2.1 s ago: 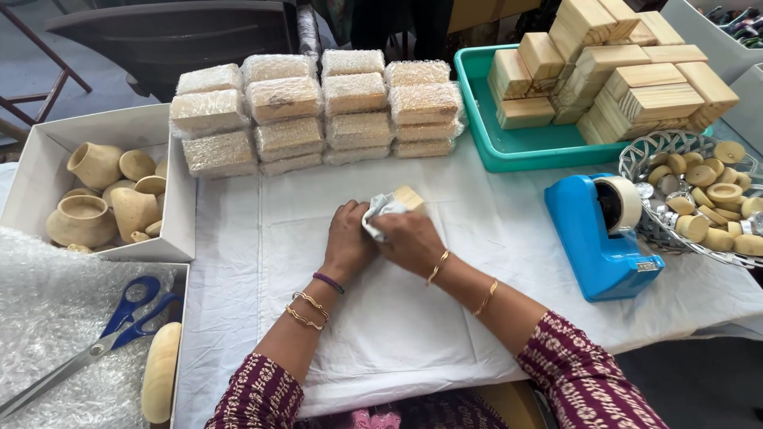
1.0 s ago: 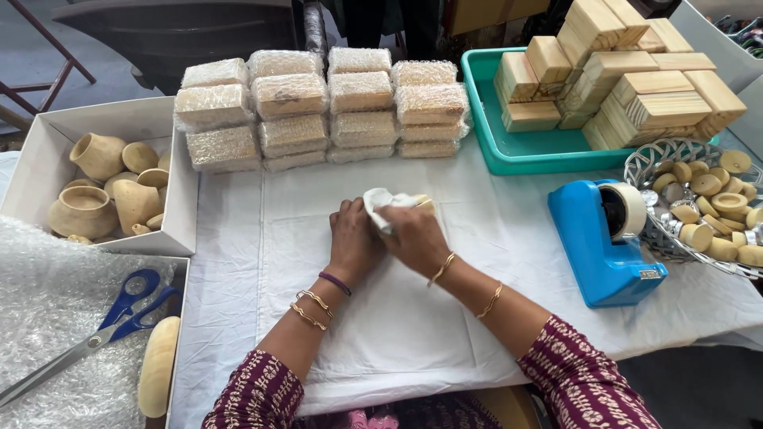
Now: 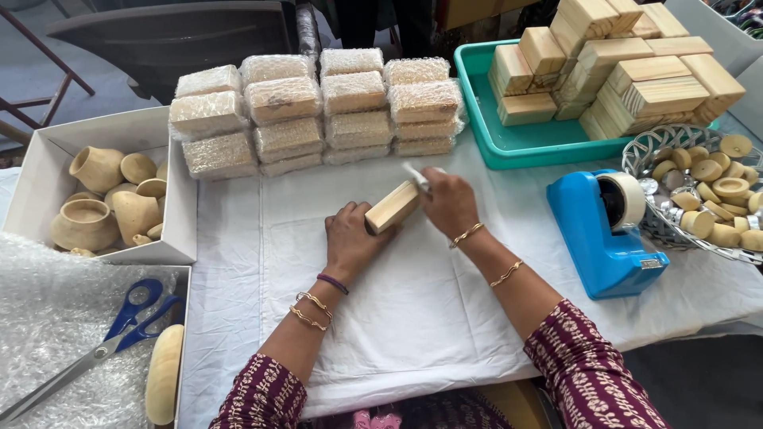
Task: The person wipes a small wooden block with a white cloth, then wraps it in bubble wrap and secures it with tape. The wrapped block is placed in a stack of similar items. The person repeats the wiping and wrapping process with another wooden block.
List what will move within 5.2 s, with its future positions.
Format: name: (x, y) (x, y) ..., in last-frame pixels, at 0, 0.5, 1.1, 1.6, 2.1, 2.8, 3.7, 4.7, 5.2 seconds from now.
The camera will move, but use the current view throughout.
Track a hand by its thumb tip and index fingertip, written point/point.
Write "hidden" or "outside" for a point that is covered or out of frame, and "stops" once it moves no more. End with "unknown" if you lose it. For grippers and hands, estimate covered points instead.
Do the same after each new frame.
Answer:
white wiping cloth: (418, 178) (400, 193) (411, 183) (395, 192) (417, 178) (420, 171) (408, 184) (401, 188) (410, 185)
right hand: (411, 192)/(415, 181) (395, 216)/(394, 199) (401, 190)/(403, 183) (388, 214)/(384, 198) (402, 184)/(404, 175) (418, 171)/(420, 171) (400, 198)/(399, 190) (390, 202)/(392, 196) (395, 204)/(392, 193)

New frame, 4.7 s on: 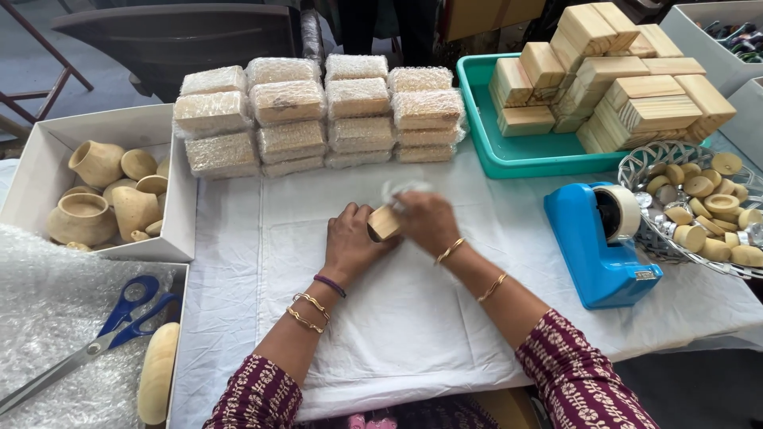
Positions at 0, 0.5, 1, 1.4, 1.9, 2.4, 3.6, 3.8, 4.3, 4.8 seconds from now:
white wiping cloth: (403, 193) (411, 191) (388, 210) (392, 204) (414, 189) (397, 202) (384, 212) (413, 188) (384, 208) (403, 196)
left hand: (399, 241)/(374, 218) (400, 242)/(374, 218) (388, 235)/(372, 219) (391, 239)/(371, 219) (401, 244)/(374, 220) (397, 242)/(372, 221) (384, 233)/(367, 216) (397, 242)/(371, 217) (387, 233)/(365, 187) (396, 240)/(365, 185)
right hand: (391, 207)/(393, 201) (396, 208)/(393, 198) (382, 230)/(381, 217) (386, 226)/(380, 210) (398, 208)/(394, 194) (387, 222)/(385, 208) (384, 233)/(376, 214) (397, 208)/(395, 191) (382, 229)/(374, 211) (384, 217)/(380, 202)

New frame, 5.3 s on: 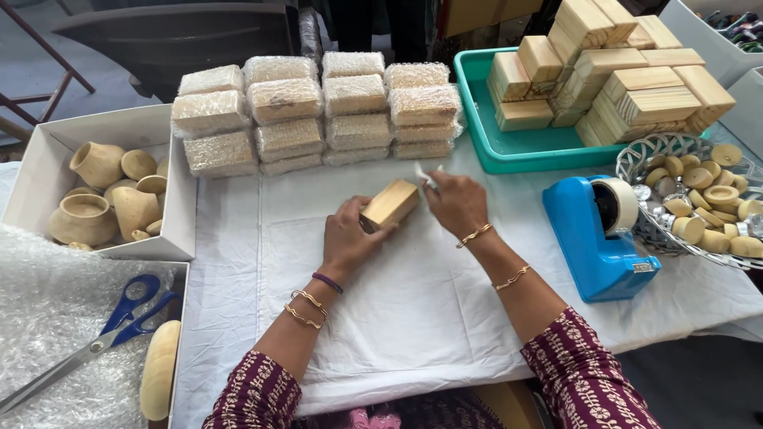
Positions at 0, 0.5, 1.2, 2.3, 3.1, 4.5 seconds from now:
small wooden block: (390, 204) (384, 204) (393, 200) (382, 201) (386, 199) (393, 225)
white wiping cloth: (426, 178) (419, 173) (381, 204) (428, 183) (376, 214) (535, 223)
left hand: (398, 231)/(371, 204) (386, 227)/(365, 200) (377, 229)/(370, 215) (380, 209)/(364, 199) (375, 231)/(365, 208) (393, 246)/(371, 184)
right hand: (424, 182)/(427, 175) (418, 184)/(413, 168) (380, 230)/(371, 211) (422, 180)/(421, 174) (376, 232)/(365, 214) (386, 222)/(391, 208)

